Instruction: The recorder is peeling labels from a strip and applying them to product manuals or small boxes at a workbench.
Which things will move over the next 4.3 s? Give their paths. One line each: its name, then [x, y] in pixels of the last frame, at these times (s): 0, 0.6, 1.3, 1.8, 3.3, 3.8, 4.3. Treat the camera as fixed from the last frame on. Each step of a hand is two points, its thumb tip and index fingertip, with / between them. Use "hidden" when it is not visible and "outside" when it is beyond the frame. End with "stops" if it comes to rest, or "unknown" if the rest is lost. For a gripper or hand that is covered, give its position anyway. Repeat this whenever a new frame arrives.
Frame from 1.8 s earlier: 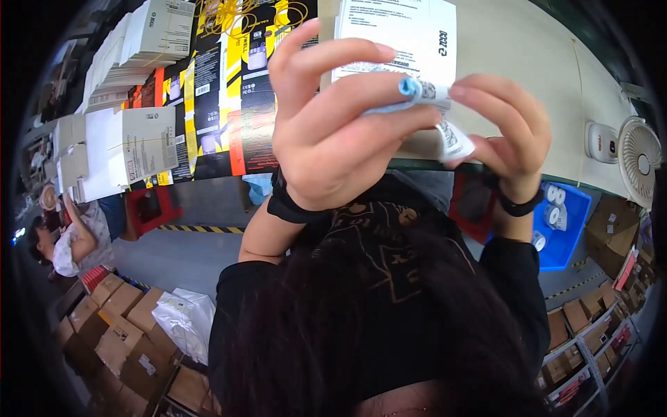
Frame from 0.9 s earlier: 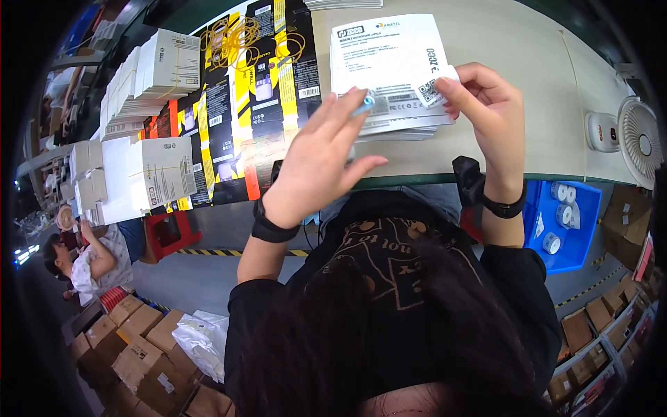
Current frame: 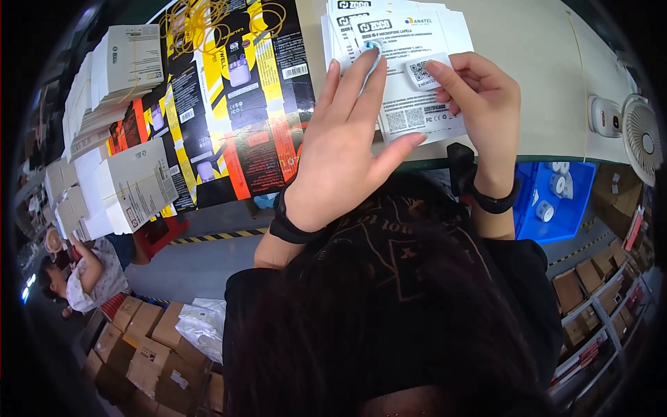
right hand: [429, 68]/[434, 70] [427, 71]/[434, 78] [426, 73]/[438, 77] [425, 74]/[439, 76] [415, 76]/[438, 80] [429, 70]/[441, 82] [430, 68]/[442, 84]

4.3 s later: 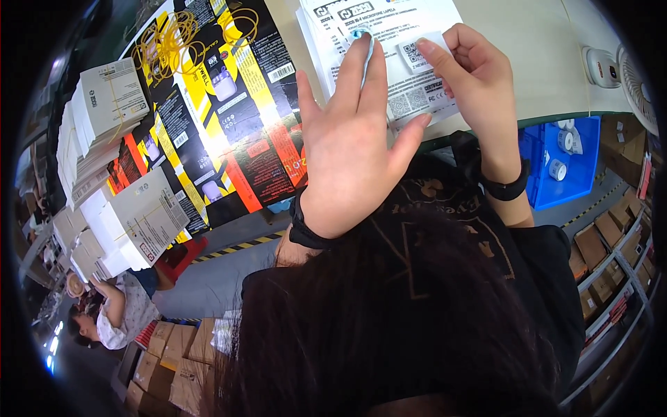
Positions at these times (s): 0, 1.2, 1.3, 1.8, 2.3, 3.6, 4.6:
label strip with blue backing: [363, 44] [366, 45] [365, 45] [361, 45] [357, 44] [352, 39] [346, 41]
white QR code sticker: [419, 52] [418, 53] [417, 53] [412, 52] hidden [409, 51] [405, 49]
left hand: [418, 118]/[373, 49] [421, 121]/[379, 49] [419, 120]/[378, 49] [415, 119]/[374, 51] [414, 115]/[368, 49] [414, 107]/[370, 45] [410, 109]/[358, 46]
right hand: [420, 46]/[436, 60] [418, 49]/[437, 61] [415, 51]/[435, 61] [401, 64]/[443, 56] [396, 34]/[441, 16] [389, 7]/outside [441, 33]/outside

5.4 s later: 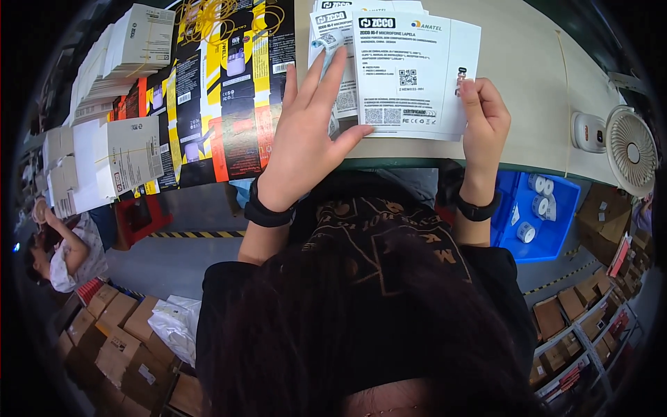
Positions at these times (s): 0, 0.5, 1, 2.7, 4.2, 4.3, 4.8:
label strip with blue backing: [329, 47] [339, 41] hidden [329, 45] [365, 97] [385, 103] [408, 118]
white QR code sticker: [409, 78] [395, 81] stops
white printed flat ZCCO box: [415, 76] [404, 77] [397, 82] stops
left hand: [370, 127]/[345, 55] [374, 113]/[360, 44] unknown
right hand: [464, 81]/[457, 93] [432, 65]/[457, 60] [389, 83]/[420, 69] [408, 77]/[423, 50] [524, 111]/[514, 101] [483, 120]/[457, 102] [444, 116]/[441, 98]

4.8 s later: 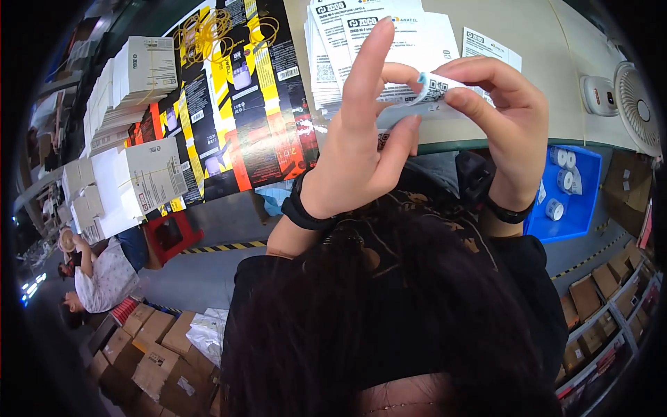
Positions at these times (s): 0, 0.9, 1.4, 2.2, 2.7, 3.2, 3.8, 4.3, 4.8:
label strip with blue backing: [412, 102] [417, 104] [420, 105] [408, 135] [411, 131] [400, 129] [391, 114] [426, 109] [359, 94]
white QR code sticker: [438, 90] [443, 92] [439, 80] [413, 96] [414, 86] [401, 81] [383, 70] [430, 82] [412, 77]
white printed flat ZCCO box: [404, 57] [404, 57] [404, 57] [414, 63] [415, 53] [413, 50] [408, 51] [404, 55] [420, 48]
left hand: [405, 119]/[356, 19] [404, 111]/[410, 99] [410, 121]/[405, 108] [406, 109]/[402, 103] [408, 97]/[397, 98] [388, 91]/[386, 94] [381, 85]/[372, 90] [421, 101]/[404, 97] [400, 122]/[390, 106]
right hand: [447, 96]/[441, 78] [446, 114]/[434, 89] [444, 87]/[451, 73] [491, 64]/[494, 53] [432, 96]/[434, 74] [420, 97]/[420, 76] [437, 42]/[438, 34] [455, 82]/[449, 79] [480, 44]/[448, 15]

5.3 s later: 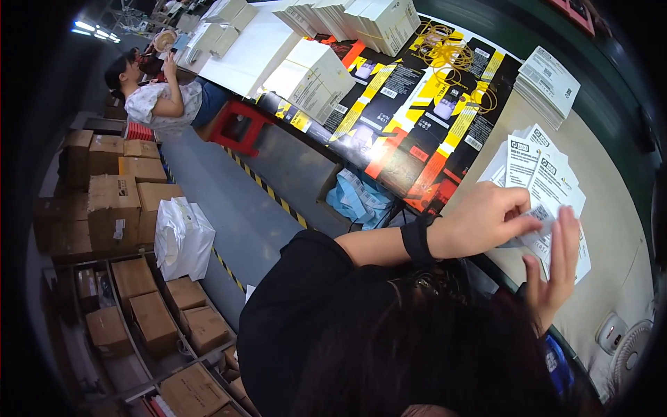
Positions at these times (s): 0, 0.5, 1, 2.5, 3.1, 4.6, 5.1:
label strip with blue backing: [529, 227] [537, 249] [542, 235] [525, 205] [496, 194] [506, 228] [506, 234]
white QR code sticker: [540, 215] [538, 243] hidden [546, 223] [583, 240] [538, 215] [538, 216]
white printed flat ZCCO box: [558, 208] [558, 208] [558, 208] [558, 208] [558, 208] [540, 211] [538, 210]
left hand: [530, 225]/[515, 219] [535, 253]/[542, 239] [524, 242]/[543, 229] [537, 213]/[540, 206] [522, 189]/[528, 175] [500, 268]/[494, 256] [500, 267]/[495, 257]
right hand: [542, 244]/[564, 213] [548, 242]/[551, 222] [575, 233]/[563, 224] [551, 228]/[559, 215] [594, 237]/[597, 234] [548, 218]/[550, 218] [538, 216]/[549, 221]

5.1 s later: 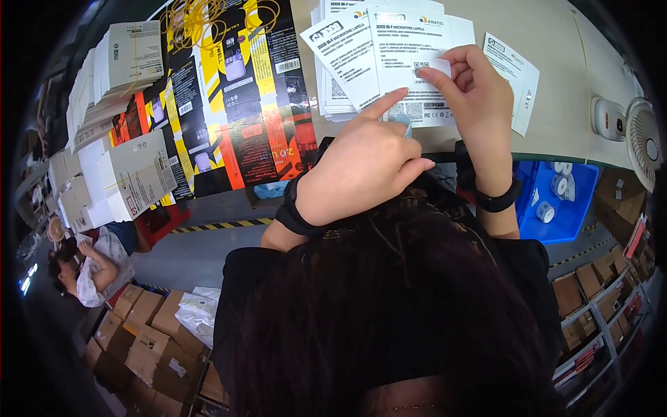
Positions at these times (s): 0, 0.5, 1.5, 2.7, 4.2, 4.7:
label strip with blue backing: [402, 125] [401, 124] [415, 140] [403, 127] [366, 134] [357, 171]
white QR code sticker: [426, 72] [416, 70] [509, 75] hidden hidden hidden
white printed flat ZCCO box: [420, 67] [420, 67] [516, 77] hidden hidden hidden
white QR code sticker: hidden hidden hidden [412, 102] [443, 97] [448, 72]
left hand: [425, 166]/[410, 159] [427, 156]/[411, 154] [419, 146]/[433, 106] [423, 127]/[387, 119] [412, 102]/[403, 114] [378, 73]/[362, 95]
right hand: [426, 72]/[446, 65] [422, 57]/[474, 30] [554, 90]/[552, 82] [445, 106]/[444, 90] [472, 94]/[474, 84] [481, 73]/[483, 66]

